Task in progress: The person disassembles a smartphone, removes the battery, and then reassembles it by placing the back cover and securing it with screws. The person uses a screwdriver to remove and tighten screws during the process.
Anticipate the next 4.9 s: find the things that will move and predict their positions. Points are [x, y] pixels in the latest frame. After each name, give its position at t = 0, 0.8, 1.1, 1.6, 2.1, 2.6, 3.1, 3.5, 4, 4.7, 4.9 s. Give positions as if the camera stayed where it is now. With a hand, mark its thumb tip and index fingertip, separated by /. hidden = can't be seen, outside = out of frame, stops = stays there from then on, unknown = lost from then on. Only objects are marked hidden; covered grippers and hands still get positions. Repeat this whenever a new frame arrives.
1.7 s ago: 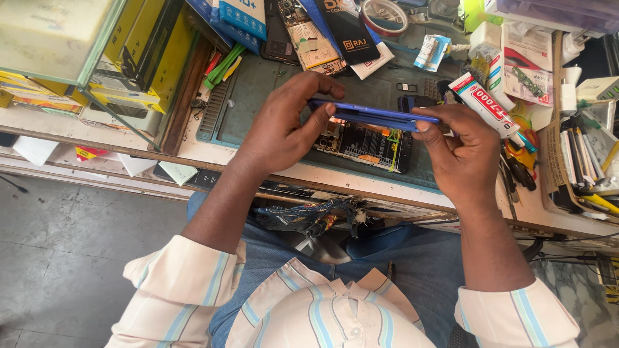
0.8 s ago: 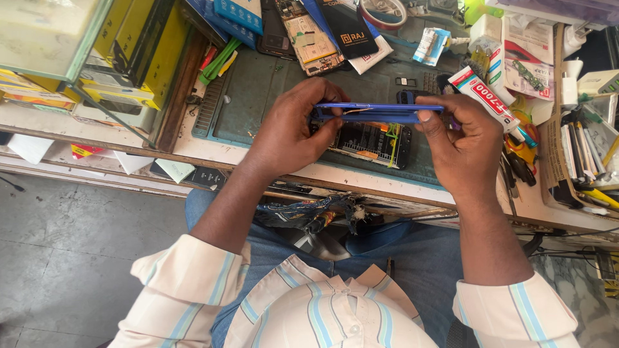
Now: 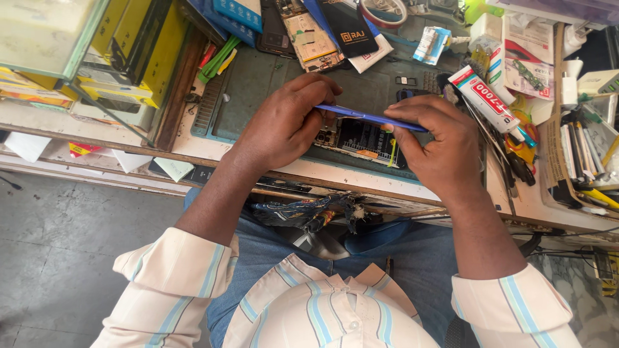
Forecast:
blue phone back cover: [370, 117] [366, 112] [363, 115] [357, 121] [361, 125] [362, 125] [360, 130] [364, 132] [367, 133] [364, 142] [364, 146]
left hand: [317, 112]/[330, 99] [318, 118]/[337, 105] [310, 124]/[332, 115] [310, 133]/[331, 125] [314, 134]/[330, 129] [318, 137]/[330, 128] [321, 150]/[332, 136] [324, 153]/[327, 142] [328, 158]/[339, 91] [320, 138]/[340, 103] [316, 137]/[332, 115]
right hand: [390, 126]/[391, 112] [394, 120]/[392, 107] [383, 142]/[387, 119] [366, 153]/[367, 142] [366, 150]/[372, 116] [373, 156]/[373, 121] [369, 164]/[371, 135] [372, 170]/[375, 145] [379, 172]/[382, 152] [386, 180]/[383, 174] [392, 184]/[390, 177]

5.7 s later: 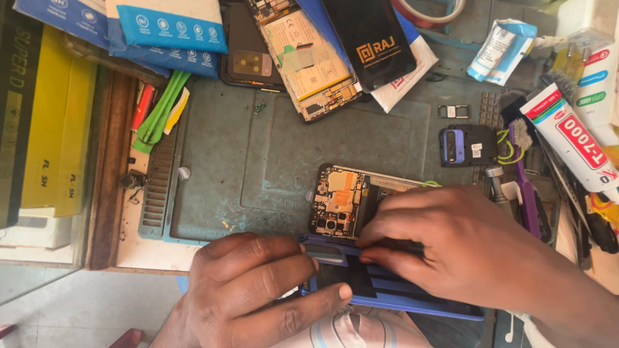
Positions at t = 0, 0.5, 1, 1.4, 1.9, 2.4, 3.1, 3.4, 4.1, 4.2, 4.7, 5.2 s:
blue phone back cover: [389, 283] [386, 290] [380, 293] [379, 290] [377, 289] [376, 288] [383, 287] stops
left hand: [315, 313]/[346, 288] [312, 326]/[343, 292] [313, 328]/[338, 301] [311, 329]/[338, 299] [311, 329]/[336, 299] [313, 320]/[339, 297] [321, 320]/[345, 292] [324, 318]/[348, 292] [327, 317]/[345, 290] [321, 319]/[344, 290] stops
right hand: [376, 266]/[373, 247] [377, 261]/[379, 248] [386, 254]/[390, 237] [384, 252]/[383, 230] [385, 246]/[381, 232] [398, 244]/[384, 231] [395, 246]/[374, 232] [392, 241]/[371, 232] [404, 247]/[372, 240] [402, 248]/[372, 240] [404, 245]/[369, 238] [409, 260]/[384, 240]

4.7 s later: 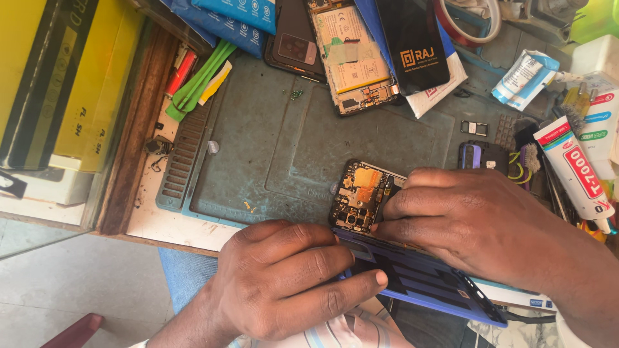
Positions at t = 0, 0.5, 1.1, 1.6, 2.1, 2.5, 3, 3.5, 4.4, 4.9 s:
blue phone back cover: [416, 276] [416, 277] [416, 277] [416, 279] [416, 278] [415, 278] [418, 282] [410, 285] [401, 265] [396, 256]
opened smartphone body: [388, 198] [388, 198] [388, 198] [388, 198] [388, 198] [388, 198] [388, 198] [388, 198] [397, 195] [398, 182]
left hand: [354, 302]/[380, 275] [352, 304]/[379, 279] [354, 306]/[381, 280] [354, 303]/[381, 278] [353, 300]/[381, 277] [354, 299]/[382, 277] [351, 293]/[384, 271] [358, 303]/[366, 280] [358, 292]/[366, 272] [348, 299]/[349, 268]
right hand: [419, 244]/[387, 234] [423, 259]/[399, 238] [428, 256]/[397, 240] [423, 250]/[384, 232] [425, 251]/[389, 234] [422, 249]/[395, 232] [413, 251]/[384, 225] [481, 256]/[486, 219] [447, 281]/[453, 257] [419, 294]/[450, 246]

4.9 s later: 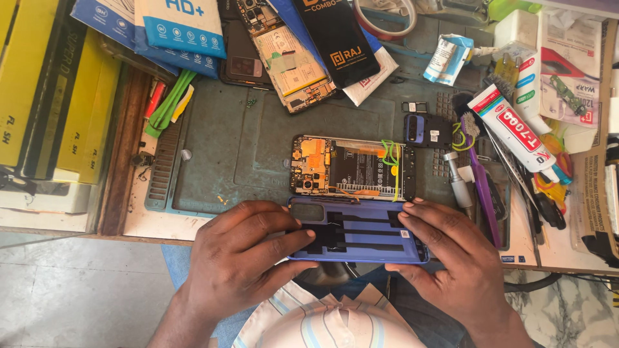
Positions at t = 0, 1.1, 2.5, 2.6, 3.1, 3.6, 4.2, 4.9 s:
blue phone back cover: [358, 230] [353, 236] [348, 236] [346, 239] stops
opened smartphone body: [352, 168] [349, 180] stops
black motherboard cover with camera lens: [427, 130] [430, 132] [432, 142] [429, 142] [335, 148] [318, 163] [307, 173] [306, 174]
left hand: [312, 267]/[306, 238] [322, 294]/[306, 222] [329, 239]/[300, 175] [327, 259]/[303, 173] [309, 274]/[278, 175] [302, 292]/[298, 224] [309, 312]/[274, 190] [315, 310]/[285, 200]
right hand: [388, 264]/[403, 214] [437, 156]/[447, 121] [435, 177]/[448, 123] [429, 178]/[437, 120] [357, 166]/[319, 118] [346, 179]/[298, 145] [331, 184]/[281, 165] [331, 187]/[282, 171]

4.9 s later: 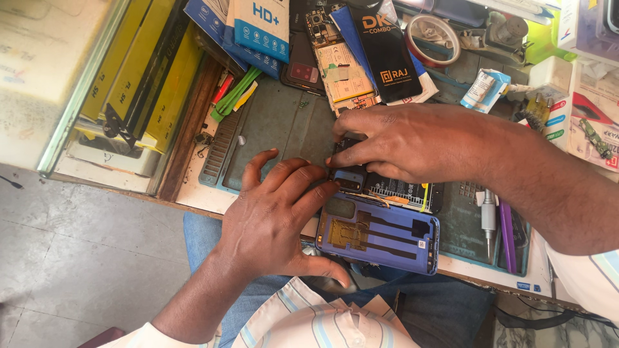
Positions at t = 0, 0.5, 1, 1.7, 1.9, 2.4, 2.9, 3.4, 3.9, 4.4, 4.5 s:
left hand: [346, 289]/[329, 188] [344, 295]/[331, 184] [349, 286]/[333, 184] [357, 280]/[334, 190] [355, 282]/[332, 192] [355, 277]/[334, 185] [354, 276]/[339, 175] [350, 279]/[341, 171] [348, 271]/[339, 170] [353, 262]/[339, 170] [354, 262]/[339, 170]
right hand: [372, 182]/[330, 163] [369, 175]/[332, 151] [381, 149]/[366, 135] [367, 157]/[353, 140] [367, 162]/[352, 140] [371, 143]/[360, 135] [383, 140]/[375, 130] [477, 227]/[494, 214] [481, 228]/[501, 222] [403, 275]/[451, 218] [401, 270]/[449, 216]

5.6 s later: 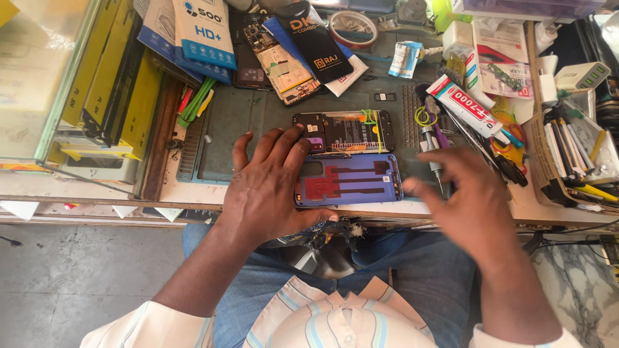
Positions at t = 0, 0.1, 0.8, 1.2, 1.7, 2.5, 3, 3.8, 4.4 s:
silver precision screwdriver: [431, 149] [431, 149] [426, 147] [449, 126] [374, 68] [361, 57] [330, 47] [238, 47] [303, 40]
left hand: [335, 216]/[300, 139] [336, 222]/[299, 141] [336, 231]/[307, 142] [335, 234]/[308, 141] [335, 234]/[309, 138] [338, 228]/[311, 140] [335, 225]/[309, 139] stops
right hand: [405, 191]/[421, 158] [424, 173]/[442, 153] [425, 159]/[442, 157] [450, 130]/[452, 120] [367, 88]/[391, 14] [355, 88]/[377, 28] [331, 82]/[348, 16] [244, 69]/[237, 18] [309, 65]/[318, 3]

